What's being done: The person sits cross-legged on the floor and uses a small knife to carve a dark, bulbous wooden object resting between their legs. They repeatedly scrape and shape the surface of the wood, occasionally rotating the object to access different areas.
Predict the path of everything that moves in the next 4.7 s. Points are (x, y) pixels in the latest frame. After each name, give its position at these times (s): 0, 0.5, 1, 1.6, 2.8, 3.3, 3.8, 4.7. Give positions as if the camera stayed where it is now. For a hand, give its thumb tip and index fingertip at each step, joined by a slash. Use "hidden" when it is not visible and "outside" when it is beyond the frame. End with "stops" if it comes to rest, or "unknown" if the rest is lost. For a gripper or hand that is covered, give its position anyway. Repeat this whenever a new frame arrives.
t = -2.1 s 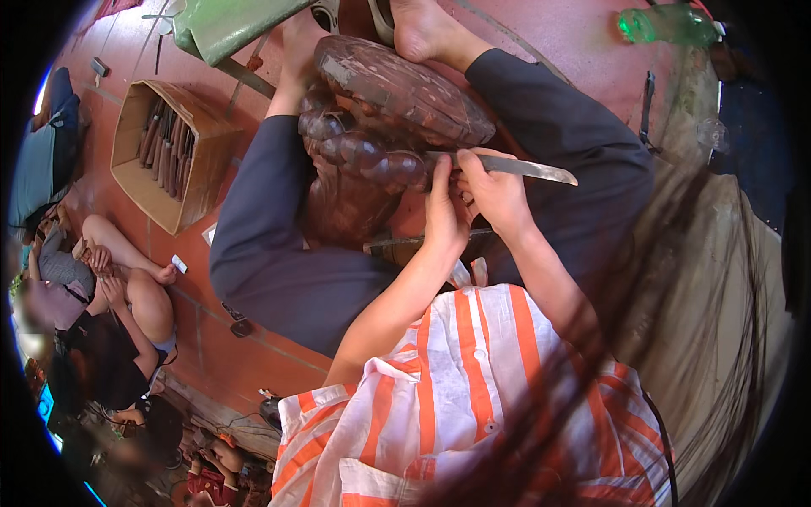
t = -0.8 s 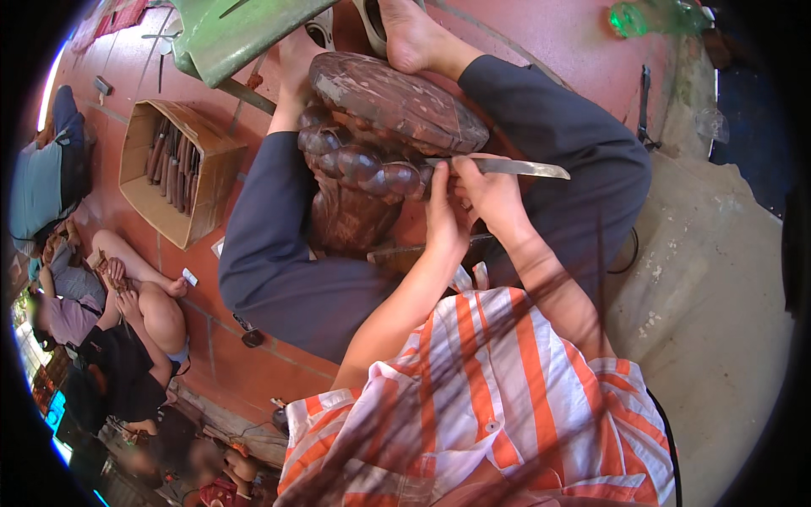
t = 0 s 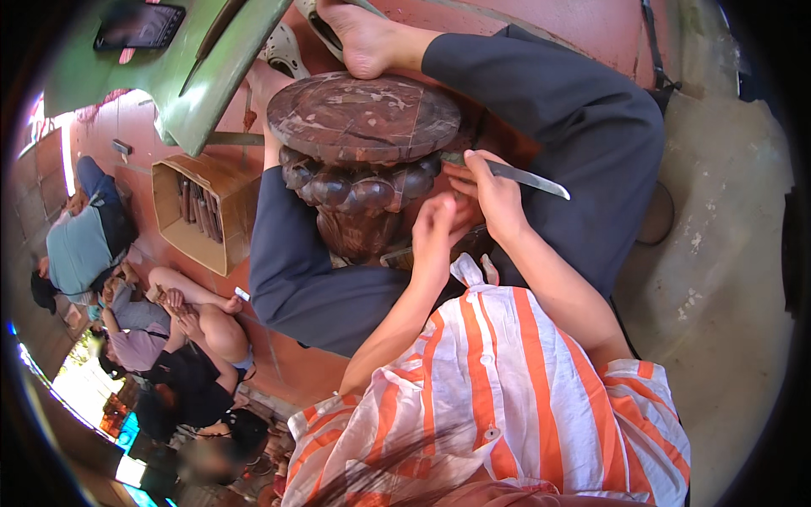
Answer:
flat steel carving knife: (506, 171) (488, 174) (483, 148) (481, 148) (481, 142) (481, 146) (470, 144) (472, 161)
left hand: (451, 205)/(454, 198) (457, 227)/(439, 181) (471, 212)/(446, 163) (473, 218)/(450, 168) (475, 213)/(450, 160) (469, 214)/(447, 161) (460, 213)/(441, 162) (458, 221)/(437, 172)
right hand: (465, 154)/(455, 159) (446, 177)/(437, 177) (451, 155)/(446, 156) (455, 152)/(450, 151) (456, 143)/(451, 144) (454, 147)/(448, 146) (441, 151)/(437, 167) (438, 162)/(430, 160)

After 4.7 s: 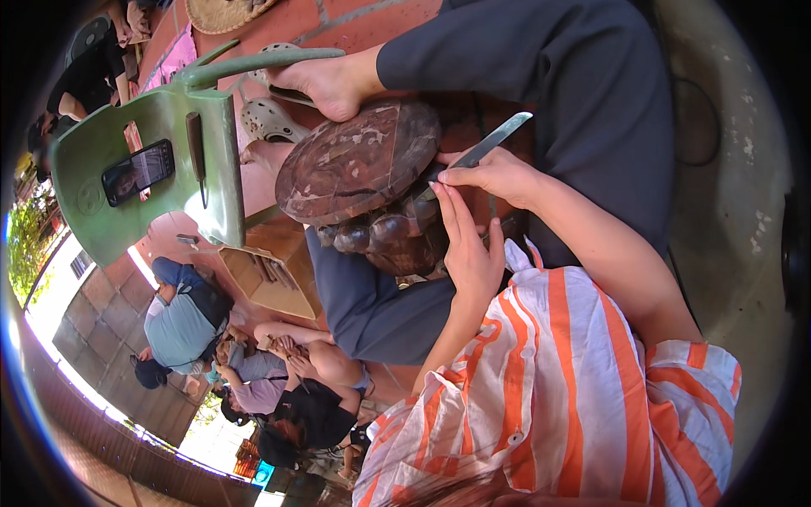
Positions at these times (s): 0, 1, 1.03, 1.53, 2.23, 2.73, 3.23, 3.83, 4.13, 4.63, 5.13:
flat steel carving knife: (478, 152) (470, 147) (469, 146) (473, 142) (472, 135) (485, 141) (470, 115) (499, 161) (491, 146) (495, 160) (484, 150)
left hand: (489, 215)/(445, 180) (485, 213)/(449, 171) (485, 211)/(449, 170) (481, 205)/(444, 166) (487, 207)/(444, 166) (474, 218)/(450, 184) (446, 214)/(417, 186) (474, 227)/(449, 190) (473, 196)/(436, 161) (483, 216)/(450, 181) (385, 208)/(345, 192)
right hand: (443, 170)/(441, 165) (447, 157)/(444, 171) (447, 154)/(445, 168) (443, 155)/(448, 173) (439, 156)/(446, 177) (449, 156)/(454, 175) (473, 142)/(457, 137) (475, 184)/(465, 170) (463, 178)/(464, 170) (470, 184)/(478, 182) (458, 182)/(459, 178)

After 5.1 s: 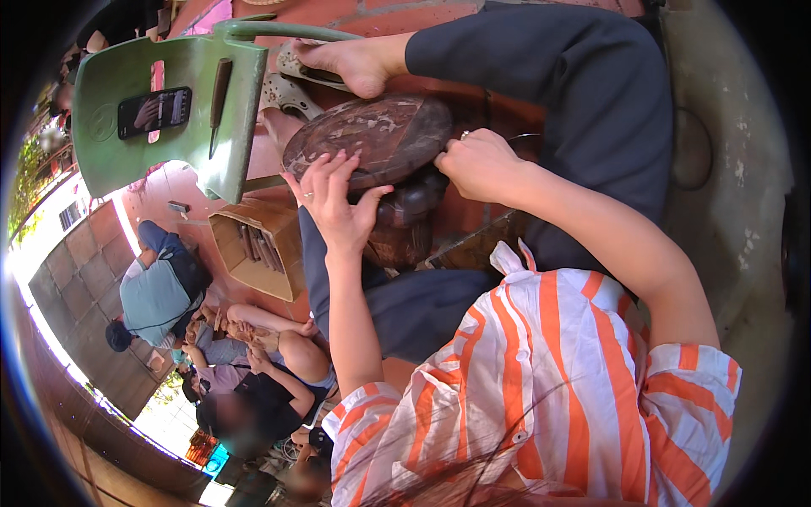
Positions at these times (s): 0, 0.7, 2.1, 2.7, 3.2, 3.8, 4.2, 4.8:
flat steel carving knife: (488, 147) (461, 152) (464, 155) (459, 148) stops
dark carved wooden piece with round base: (383, 175) (365, 174) stops
left hand: (387, 183)/(354, 159) (360, 193)/(315, 173) stops
right hand: (459, 173)/(461, 171) (413, 182)/(429, 178) (418, 185)/(433, 179) (413, 181)/(430, 174) (417, 188)/(433, 178) (416, 177)/(430, 170) (416, 183)/(431, 175) (412, 178)/(428, 171)

